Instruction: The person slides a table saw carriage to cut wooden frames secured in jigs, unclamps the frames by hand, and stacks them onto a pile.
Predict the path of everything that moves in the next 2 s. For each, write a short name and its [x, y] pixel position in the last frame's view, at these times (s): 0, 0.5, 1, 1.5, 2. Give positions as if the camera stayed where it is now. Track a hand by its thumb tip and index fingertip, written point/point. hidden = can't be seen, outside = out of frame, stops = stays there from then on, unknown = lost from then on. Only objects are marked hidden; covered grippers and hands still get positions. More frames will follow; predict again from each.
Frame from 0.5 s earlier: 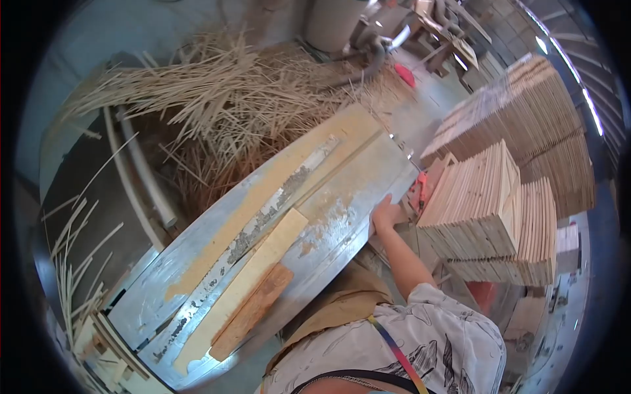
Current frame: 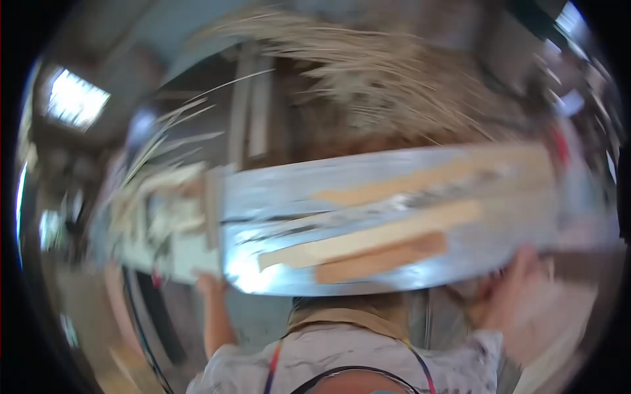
sliding saw carriage with jig board: [192, 236] [154, 259] [139, 247] [139, 248] [114, 239]
red-handled toggle clamp with wooden bar: hidden [101, 244] [110, 236] [109, 229] [93, 236]
red-handled toggle clamp with wooden bar: [158, 236] [158, 236] [159, 241] [160, 237] [139, 244]
left hand: [216, 274]/[212, 278] [130, 281]/[131, 285] [121, 253]/[123, 259] [120, 249]/[121, 255] [97, 246]/[104, 247]
right hand: [525, 222]/[527, 228] [220, 277]/[220, 264] [163, 276]/[170, 271] [166, 275]/[171, 271] [139, 273]/[143, 267]

